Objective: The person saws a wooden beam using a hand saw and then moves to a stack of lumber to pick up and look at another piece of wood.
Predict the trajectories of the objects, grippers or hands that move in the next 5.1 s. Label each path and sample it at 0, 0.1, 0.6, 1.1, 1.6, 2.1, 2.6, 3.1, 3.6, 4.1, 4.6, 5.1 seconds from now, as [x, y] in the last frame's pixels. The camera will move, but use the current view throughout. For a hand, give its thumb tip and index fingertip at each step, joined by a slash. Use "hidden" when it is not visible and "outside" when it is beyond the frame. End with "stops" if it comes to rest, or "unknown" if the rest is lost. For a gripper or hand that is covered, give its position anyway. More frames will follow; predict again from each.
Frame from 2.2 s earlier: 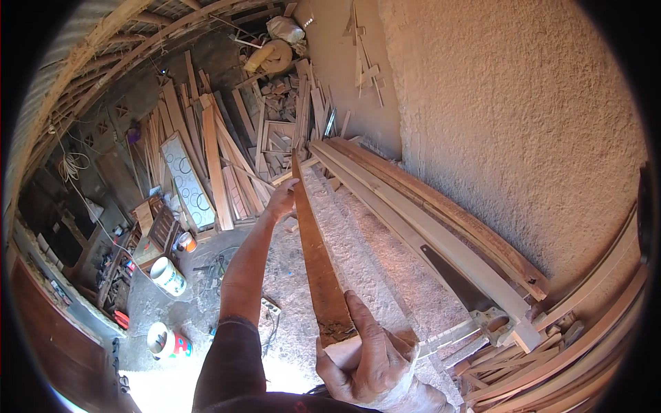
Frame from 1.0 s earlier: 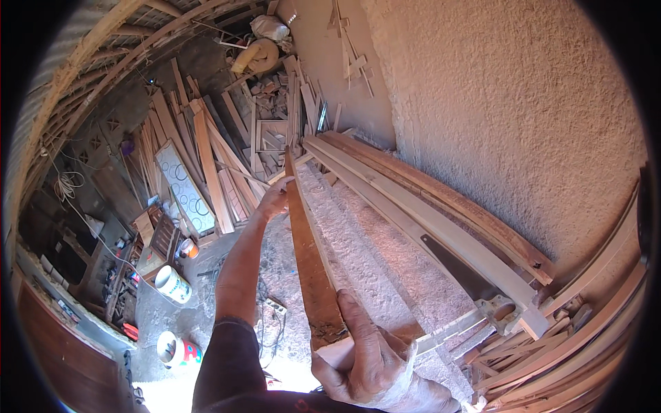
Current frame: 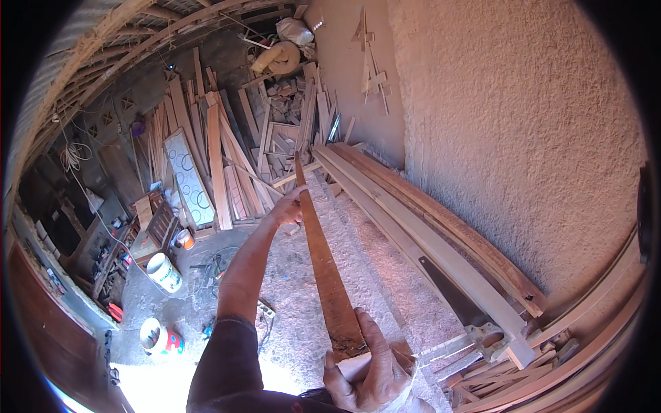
long brown wooden beam: [314, 233] [317, 234] [314, 232] [320, 231] [313, 227] [317, 229] [362, 256] [385, 297] [382, 324] [374, 335] [368, 336] [368, 332]
left hand: [302, 207]/[308, 186] [306, 208]/[311, 187] [305, 208]/[307, 188] [302, 202]/[301, 185] [296, 192]/[300, 180] [311, 197]/[313, 184] [341, 243]/[349, 230] [370, 293]/[380, 282] [402, 374]/[414, 364] [381, 385]/[389, 379] [386, 384]/[397, 375] [391, 380]/[403, 373]
right hand: [335, 364]/[371, 321] [336, 364]/[372, 322] [334, 364]/[371, 323] [337, 360]/[376, 310] [329, 360]/[376, 302] [329, 363]/[376, 298] [421, 387]/[440, 372] outside outside outside outside [452, 379]/[470, 366]

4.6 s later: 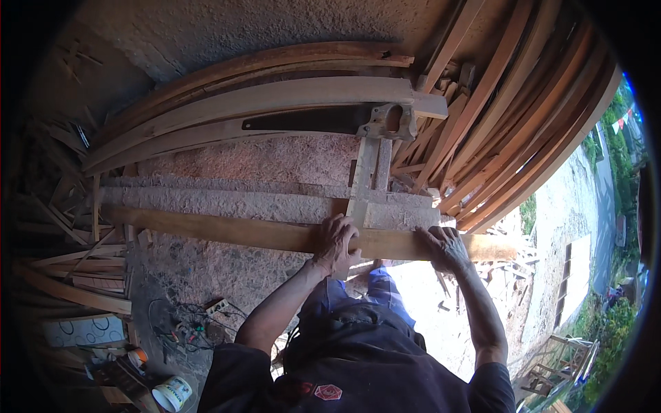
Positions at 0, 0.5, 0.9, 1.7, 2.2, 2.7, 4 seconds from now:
long brown wooden beam: [289, 237] [285, 235] [286, 237] [301, 231] stops
hand saw with dark blade: [330, 120] [330, 120] [330, 122] [397, 311] [357, 316] [351, 319] [347, 344]
left hand: [358, 249]/[355, 234] [356, 241]/[355, 225] [361, 242]/[359, 230] [358, 229]/[356, 221] [356, 226]/[352, 217] stops
right hand: [439, 256]/[420, 226] [399, 183]/[401, 159] [390, 148]/[379, 128] [376, 351]/[401, 343] [351, 352]/[364, 345] [346, 352]/[361, 342] [343, 381]/[351, 369]

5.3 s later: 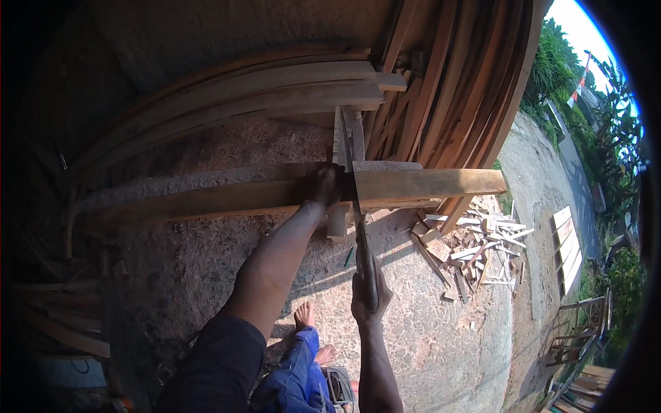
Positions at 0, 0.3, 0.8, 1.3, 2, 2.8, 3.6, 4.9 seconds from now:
hand saw with dark blade: [358, 215] [366, 241] [367, 219] [363, 215] [369, 277] [362, 211] [367, 222] [377, 228]
right hand: [359, 278]/[372, 260] [364, 313]/[377, 298] [367, 292]/[378, 277] [361, 285]/[373, 269] [368, 323]/[376, 303] [362, 281]/[375, 262] [366, 305]/[377, 288] [376, 315]/[395, 296]

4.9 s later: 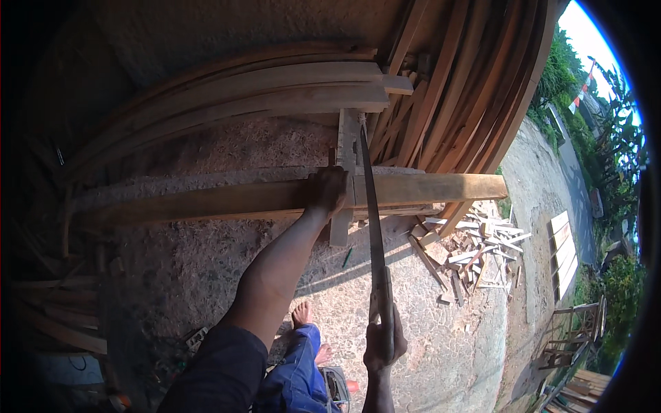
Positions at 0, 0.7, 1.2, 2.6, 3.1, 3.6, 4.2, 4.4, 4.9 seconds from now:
hand saw with dark blade: [376, 237] [363, 236] [362, 234] [368, 237] [367, 232] [367, 251] [381, 250] [393, 236] [367, 238]
left hand: [348, 174]/[340, 176] [337, 183]/[342, 176] [336, 183]/[340, 174] [347, 175]/[343, 175] stops
right hand: [374, 324]/[393, 306] [361, 310]/[378, 292] [361, 309]/[375, 294] [376, 314]/[390, 295] [371, 302]/[385, 284] [370, 322]/[383, 305] [383, 335]/[397, 318] [384, 346]/[398, 327] [371, 313]/[386, 294]

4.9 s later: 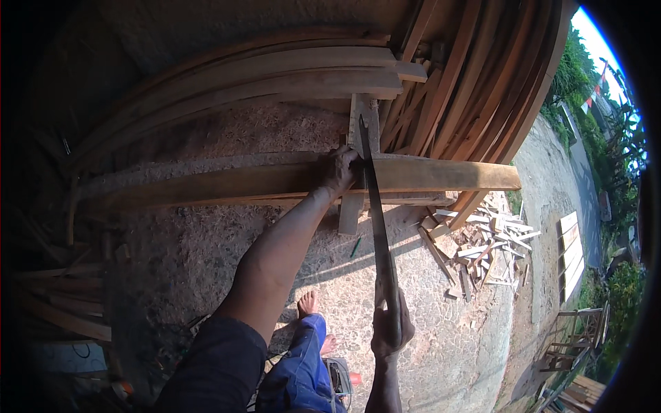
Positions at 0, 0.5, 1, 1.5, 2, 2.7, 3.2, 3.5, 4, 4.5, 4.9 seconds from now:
hand saw with dark blade: [378, 227] [377, 222] [375, 227] [378, 247] [378, 233] [379, 246] [384, 233] [394, 230] [376, 232] [375, 229] [374, 223]
right hand: [380, 306]/[396, 287] [375, 295]/[393, 276] [373, 298]/[390, 281] [373, 318]/[386, 302] [373, 307]/[387, 291] [374, 312]/[388, 296] [388, 313]/[405, 291] [391, 321]/[404, 300] [373, 309]/[390, 291] [375, 306]/[387, 289] [375, 299]/[386, 283]

